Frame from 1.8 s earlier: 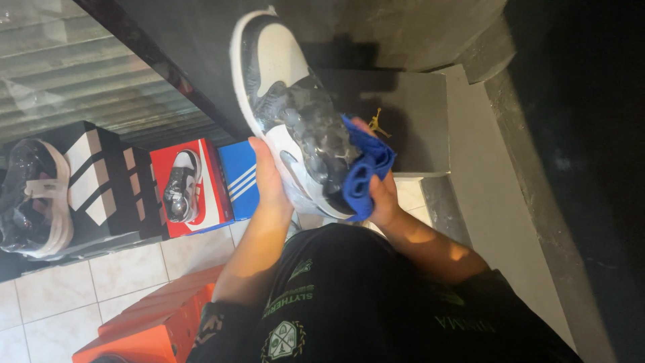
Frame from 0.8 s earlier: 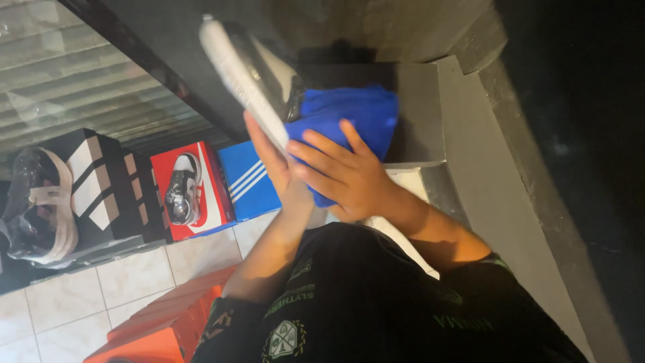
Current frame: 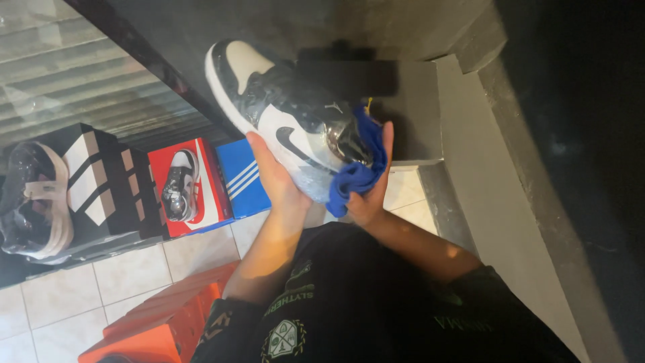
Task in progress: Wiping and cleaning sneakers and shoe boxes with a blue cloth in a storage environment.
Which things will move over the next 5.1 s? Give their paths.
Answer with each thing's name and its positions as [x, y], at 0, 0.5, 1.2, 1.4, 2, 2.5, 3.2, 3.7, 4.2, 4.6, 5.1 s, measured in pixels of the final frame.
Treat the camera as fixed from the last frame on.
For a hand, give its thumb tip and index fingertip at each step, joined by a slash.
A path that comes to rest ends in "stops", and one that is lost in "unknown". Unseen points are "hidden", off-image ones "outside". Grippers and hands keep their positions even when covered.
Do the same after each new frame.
grey and white plastic-wrapped sneaker: [290, 121] [310, 129] [318, 162] [331, 166] [326, 155] [352, 139] [313, 126] [303, 139] [314, 161] [319, 166] [317, 166]
blue cloth: [361, 169] [365, 176] [337, 128] [352, 100] [365, 135] [396, 158] [377, 166] [337, 138] [342, 114] [343, 100] [341, 138]
left hand: [247, 130]/[273, 105] [261, 133]/[290, 115] [286, 165]/[294, 137] [314, 185]/[311, 144] [294, 169]/[300, 134] [314, 133]/[310, 103] [294, 180]/[268, 131] [272, 178]/[278, 135] [273, 194]/[289, 152] [274, 195]/[293, 148] [278, 189]/[308, 156]
right hand: [345, 193]/[395, 129] [376, 192]/[367, 115] [342, 111]/[358, 62] [356, 89]/[369, 45] [357, 91]/[333, 82] [371, 113]/[356, 119] [393, 143]/[386, 127] [322, 194]/[348, 156] [351, 162]/[332, 112] [338, 170]/[319, 114] [352, 207]/[318, 155]

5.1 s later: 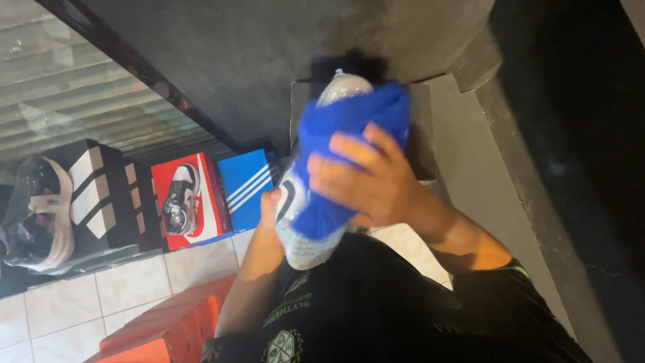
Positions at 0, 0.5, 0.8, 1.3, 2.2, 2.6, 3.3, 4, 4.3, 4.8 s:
grey and white plastic-wrapped sneaker: [321, 173] [330, 161] [327, 135] [316, 121] [330, 126] [340, 155] [321, 176] [332, 164] [345, 185] [342, 185]
blue cloth: [345, 146] [358, 159] [355, 165] [351, 146] [352, 200] [376, 110] [349, 130] [345, 176] [377, 124] [382, 137]
left hand: [283, 196]/[312, 164] [296, 184]/[306, 153] [314, 184]/[296, 142] [306, 176]/[274, 139] [289, 161]/[286, 135] [302, 181]/[305, 151] [284, 195]/[310, 176] [299, 183]/[323, 182] [306, 184]/[327, 188] [308, 186]/[327, 191]
right hand: [356, 213]/[322, 163] [366, 198]/[340, 164] [367, 210]/[338, 170] [361, 185]/[334, 155] [355, 232]/[346, 204] [382, 122]/[378, 80] [351, 198]/[322, 148] [342, 231]/[307, 190] [365, 159]/[351, 125] [370, 173]/[362, 138]

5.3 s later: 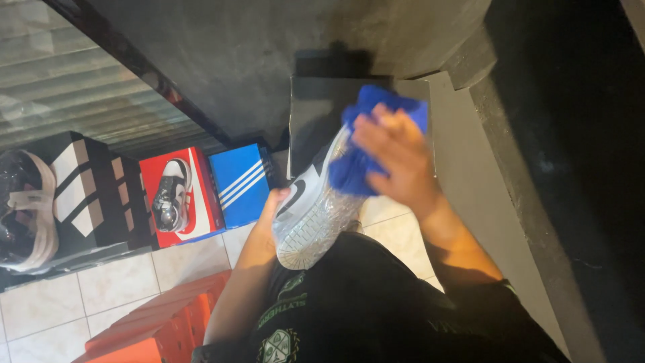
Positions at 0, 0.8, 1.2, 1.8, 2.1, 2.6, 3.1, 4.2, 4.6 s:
grey and white plastic-wrapped sneaker: [333, 187] [335, 170] [331, 170] [325, 166] [320, 148] [313, 145] [316, 170] [324, 177] [324, 170]
blue cloth: [373, 136] [338, 167] [364, 128] [356, 141] [312, 196] [306, 194] [346, 110] [361, 121] [358, 163]
left hand: [294, 188]/[313, 191] [296, 180]/[311, 188] [290, 174]/[309, 180] [287, 168]/[308, 172] [279, 160]/[301, 165] [271, 163]/[297, 165] [281, 177]/[303, 171] [283, 178]/[293, 188] [288, 174]/[304, 179]
right hand: [356, 177]/[346, 145] [326, 210]/[306, 177] [353, 159]/[342, 126] [347, 193]/[327, 155] [321, 248]/[280, 227] [317, 251]/[277, 227] [336, 156]/[311, 130] [341, 174]/[320, 138] [350, 215]/[322, 193]

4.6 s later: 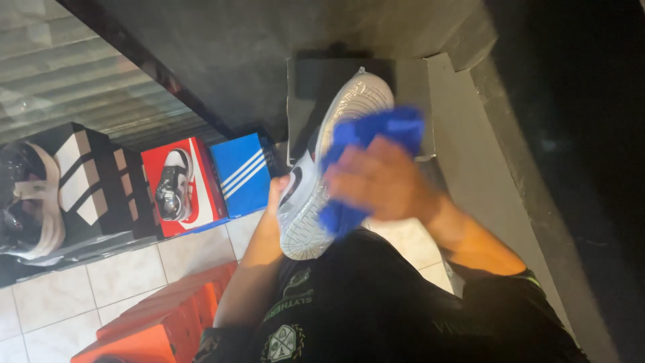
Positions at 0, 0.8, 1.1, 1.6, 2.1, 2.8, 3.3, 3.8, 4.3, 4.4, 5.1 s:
grey and white plastic-wrapped sneaker: [329, 163] [331, 151] [312, 129] [332, 129] [339, 150] [362, 143] [380, 181] [360, 158] [346, 112] [352, 106] [344, 112]
blue cloth: [365, 156] [357, 121] [331, 202] [357, 150] [388, 115] [378, 189] [418, 182] [357, 225] [418, 155] [418, 136] [437, 130]
left hand: [292, 169]/[308, 173] [294, 163]/[310, 156] [281, 166]/[275, 132] [314, 190]/[287, 146] [325, 204]/[300, 163] [344, 187]/[336, 146] [349, 146]/[331, 101] [295, 103]/[307, 96] [290, 125]/[260, 96] [307, 140]/[270, 105] [314, 161]/[292, 117]
right hand: [356, 210]/[328, 188] [341, 172]/[315, 138] [334, 261]/[298, 237] [354, 153]/[361, 115] [400, 106]/[401, 69] [393, 157]/[391, 139] [410, 154]/[370, 147] [383, 143]/[360, 132] [388, 129]/[376, 114] [390, 119]/[381, 104] [431, 94]/[431, 71]

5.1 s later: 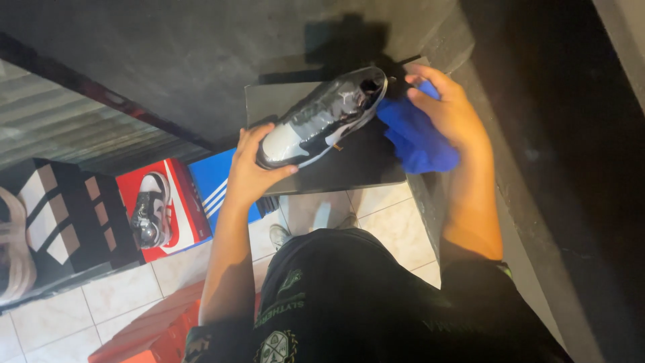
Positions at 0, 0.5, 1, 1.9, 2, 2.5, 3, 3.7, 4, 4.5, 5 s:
grey and white plastic-wrapped sneaker: [324, 119] [328, 129] [320, 124] [574, 140] outside outside outside outside outside outside outside
blue cloth: [417, 133] [433, 206] [391, 211] [557, 313] [618, 353] outside outside outside outside outside outside
black Jordan shoe box: [331, 141] [331, 141] [334, 133] outside outside outside outside outside outside outside outside
left hand: [296, 169]/[272, 127] [273, 164]/[244, 125] [250, 145]/[252, 127] [467, 97]/[469, 106] [524, 102]/[518, 121] outside outside outside outside outside outside
right hand: [409, 98]/[408, 75] [418, 178]/[412, 155] [380, 191]/[403, 151] [582, 278]/[627, 265] outside outside outside outside outside outside outside

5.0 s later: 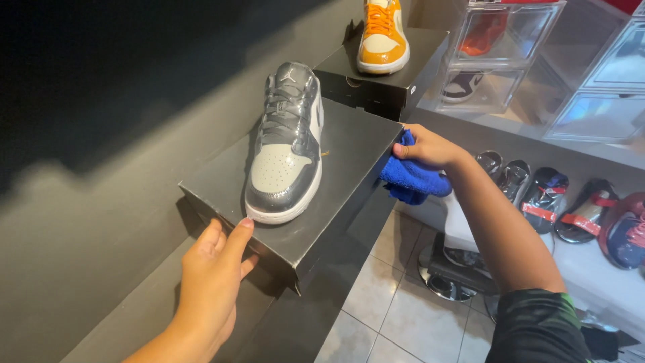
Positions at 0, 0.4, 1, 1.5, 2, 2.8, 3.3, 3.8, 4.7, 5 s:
grey and white plastic-wrapped sneaker: [286, 141] [288, 122] [294, 120] [293, 117] [304, 112] [311, 104] [283, 93] [283, 93] hidden hidden
blue cloth: [411, 175] [406, 155] [413, 147] [416, 140] [419, 132] [409, 125] [422, 117] [291, 279] hidden hidden
black Jordan shoe box: [300, 182] [301, 159] [308, 151] [304, 146] [305, 137] [305, 137] [305, 137] [305, 137] hidden hidden
left hand: [245, 222]/[212, 251] [251, 193]/[223, 224] [259, 190]/[236, 217] [259, 187]/[239, 207] [303, 182]/[258, 127] [313, 167]/[297, 127] [315, 197]/[304, 149] [237, 361]/[200, 312] unknown
right hand: [394, 151]/[378, 143] [385, 127]/[389, 107] [394, 122]/[414, 87] [394, 116]/[413, 76] [390, 104]/[381, 85] [371, 111]/[357, 82] [418, 93]/[417, 50] [340, 290]/[348, 250] unknown

